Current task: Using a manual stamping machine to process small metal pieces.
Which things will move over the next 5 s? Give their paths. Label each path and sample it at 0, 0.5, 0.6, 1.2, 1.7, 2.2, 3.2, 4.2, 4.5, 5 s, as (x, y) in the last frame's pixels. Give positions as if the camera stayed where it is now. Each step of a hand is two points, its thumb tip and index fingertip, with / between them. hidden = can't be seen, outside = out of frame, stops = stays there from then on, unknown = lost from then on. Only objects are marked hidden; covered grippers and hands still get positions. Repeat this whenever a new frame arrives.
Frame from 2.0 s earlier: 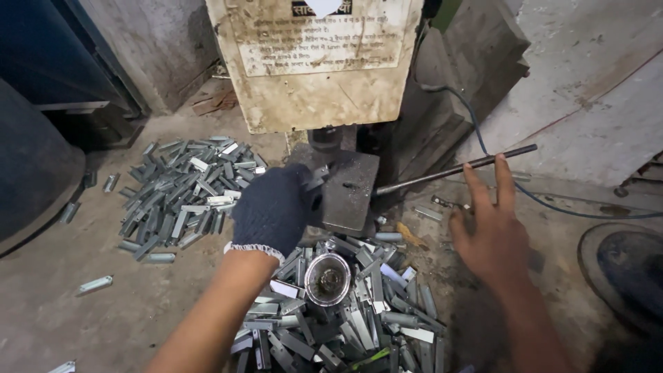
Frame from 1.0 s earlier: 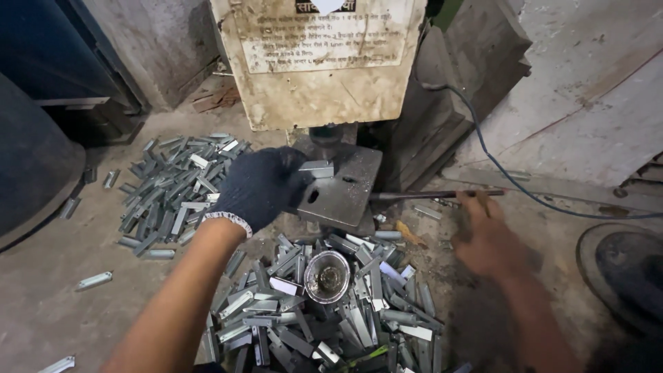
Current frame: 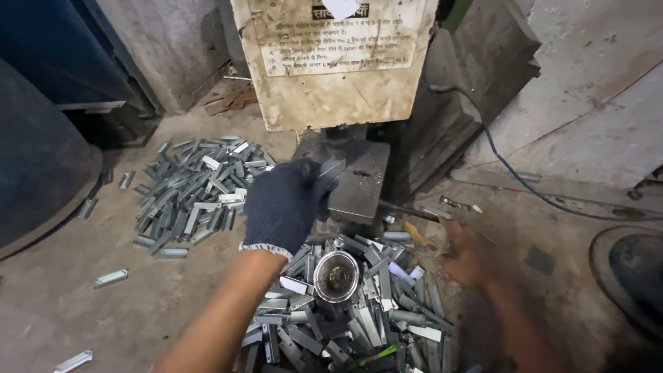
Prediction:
metal lever rod: (423, 216) (464, 172) (462, 173) (462, 169) (462, 169) (462, 169) (462, 169) (460, 175) (461, 173) (445, 196)
small metal channel piece: (328, 172) (322, 178) (325, 182) (324, 191) hidden hidden hidden hidden hidden hidden
small metal channel piece: hidden hidden hidden hidden hidden hidden hidden (339, 191) (323, 180) (319, 176)
left hand: (329, 181)/(316, 177) (328, 191)/(304, 156) (332, 196)/(309, 159) (325, 204)/(306, 179) (229, 229)/(207, 203) (312, 324)/(305, 310) unknown
right hand: (445, 258)/(444, 221) (465, 216)/(481, 165) (464, 218)/(480, 166) (468, 220)/(489, 171) (470, 222)/(489, 175) (468, 221)/(487, 178) (463, 215)/(481, 174) (457, 216)/(474, 166) (457, 219)/(474, 168) (453, 242)/(464, 193)

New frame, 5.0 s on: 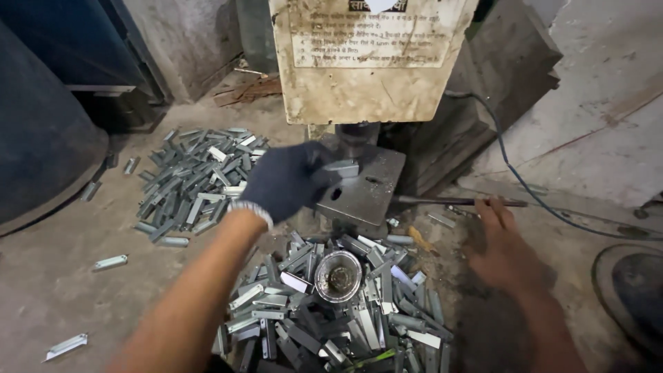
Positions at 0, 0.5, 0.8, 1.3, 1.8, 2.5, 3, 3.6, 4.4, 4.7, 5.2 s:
metal lever rod: (461, 201) (450, 209) (438, 215) (485, 178) (483, 178) (476, 190) (480, 185) stops
small metal channel piece: (340, 170) (339, 165) (340, 163) (344, 169) (353, 176) (339, 168) (339, 166) (352, 178) (343, 168) (342, 168) (339, 164)
left hand: (338, 173)/(329, 164) (334, 169)/(331, 152) (329, 168)/(333, 148) (346, 183)/(339, 167) (371, 181)/(348, 182) (338, 181)/(333, 166) (339, 177)/(335, 158) (371, 184)/(351, 188) (342, 176)/(330, 171) (336, 174)/(328, 163) (335, 172)/(328, 159)
right hand: (466, 248)/(482, 199) (459, 258)/(471, 210) (449, 265)/(463, 217) (476, 218)/(498, 176) (467, 217)/(492, 171) (467, 226)/(487, 184) (468, 225)/(493, 180) (469, 225)/(492, 181) (471, 228)/(493, 181) stops

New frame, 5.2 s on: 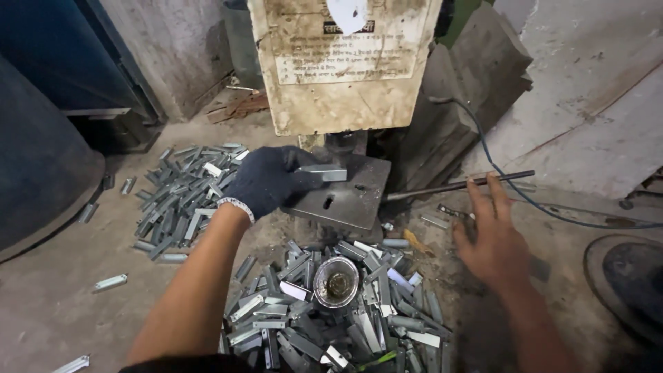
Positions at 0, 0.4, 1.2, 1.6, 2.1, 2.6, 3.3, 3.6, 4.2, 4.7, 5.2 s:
metal lever rod: (461, 185) (463, 187) (459, 188) (458, 185) (456, 187) (435, 215) (424, 220) (423, 223) (464, 176) (461, 174) (466, 177)
small metal channel piece: (324, 174) (329, 182) (329, 180) (323, 175) (322, 175) (328, 180) (326, 177) (326, 176) (327, 178) (327, 181) (335, 197)
left hand: (321, 181)/(314, 170) (336, 192)/(318, 179) (332, 186)/(320, 180) (321, 180)/(313, 173) (323, 182)/(316, 176) (324, 185)/(321, 186) (321, 181)/(314, 174) (323, 180)/(312, 171) (322, 183)/(313, 179) (322, 187)/(317, 185) (326, 188)/(318, 190)
right hand: (455, 228)/(472, 180) (458, 228)/(474, 183) (455, 226)/(470, 182) (454, 227)/(470, 181) (452, 229)/(469, 185) (447, 256)/(453, 212) (436, 265)/(442, 220) (435, 267)/(439, 223) (456, 216)/(473, 169) stops

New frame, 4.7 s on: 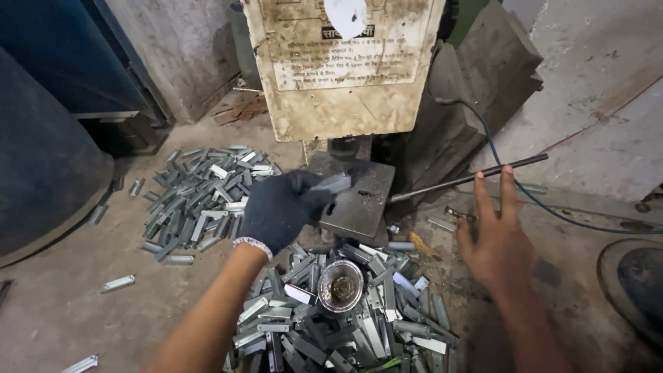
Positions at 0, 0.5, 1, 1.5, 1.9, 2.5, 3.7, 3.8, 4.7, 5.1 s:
metal lever rod: (469, 178) (474, 182) (470, 181) (457, 203) (452, 207) (431, 221) (468, 197) (471, 186) (474, 179) (474, 179)
small metal channel piece: (331, 185) (339, 202) (335, 189) (332, 188) (329, 180) (329, 178) (347, 192) (348, 192) (338, 183) (340, 185)
left hand: (326, 192)/(321, 189) (330, 193)/(323, 195) (334, 196)/(321, 198) (333, 196)/(321, 193) (321, 182)/(315, 171) (319, 177)/(316, 167) (348, 197)/(336, 199) (351, 195)/(337, 196) (329, 189)/(321, 181) (336, 201)/(328, 191)
right hand: (461, 224)/(481, 173) (460, 222)/(478, 173) (459, 227)/(478, 175) (463, 236)/(474, 197) (460, 252)/(469, 204) (446, 266)/(456, 224) (470, 245)/(483, 196) (470, 241)/(485, 195) (458, 236)/(466, 218) (448, 247)/(449, 229)

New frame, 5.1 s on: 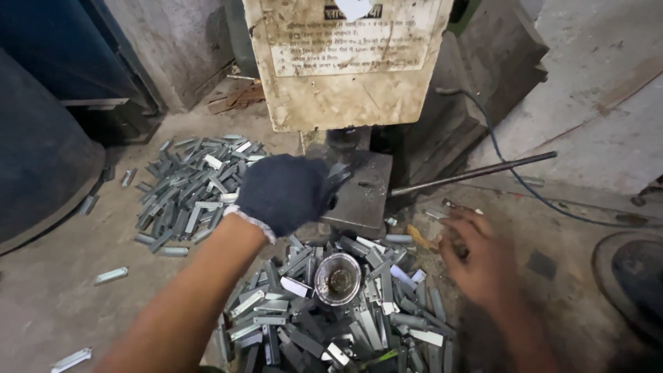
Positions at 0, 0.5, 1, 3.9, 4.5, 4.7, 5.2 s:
left hand: (331, 195)/(323, 185) (360, 192)/(343, 205) (327, 179)/(302, 183) (330, 197)/(318, 200) (315, 176)/(302, 174) (347, 199)/(339, 179) (312, 188)/(300, 186)
right hand: (444, 242)/(446, 224) (442, 246)/(445, 226) (443, 241)/(446, 224) (353, 367)/(350, 353) (453, 249)/(448, 239) (450, 244)/(446, 236) (456, 253)/(452, 246)

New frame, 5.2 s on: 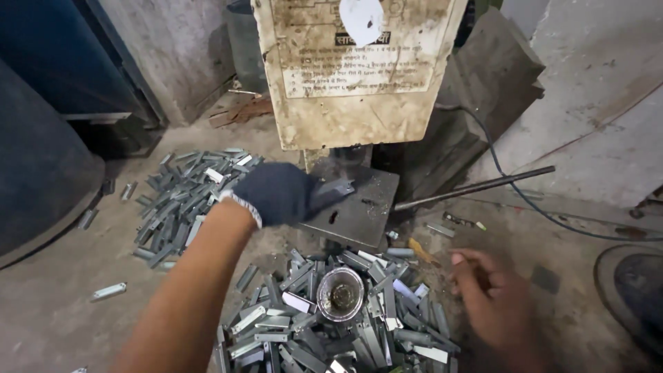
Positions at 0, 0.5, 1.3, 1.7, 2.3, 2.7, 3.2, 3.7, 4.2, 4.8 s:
metal lever rod: (476, 189) (476, 189) (476, 189) (476, 189) (476, 189) (476, 189) (476, 189) (462, 205) (451, 218) (432, 230)
small metal channel piece: (334, 192) (351, 191) (349, 190) (335, 194) (252, 249) (290, 222) (333, 193) (338, 189) (334, 188) (341, 188)
left hand: (318, 200)/(306, 199) (358, 211)/(339, 223) (356, 204)/(334, 219) (326, 212)/(315, 207) (265, 237)/(277, 219) (237, 209)/(265, 217) (338, 204)/(330, 187) (343, 197)/(338, 200) (337, 195)/(328, 186) (344, 195)/(331, 195)
right hand: (460, 264)/(456, 258) (458, 267)/(453, 261) (456, 264)/(452, 259) (453, 266)/(449, 258) (451, 246)/(451, 234) (446, 254)/(445, 244) (458, 220)/(459, 205) (465, 239)/(482, 195) (453, 258)/(473, 209) (436, 274)/(455, 225)

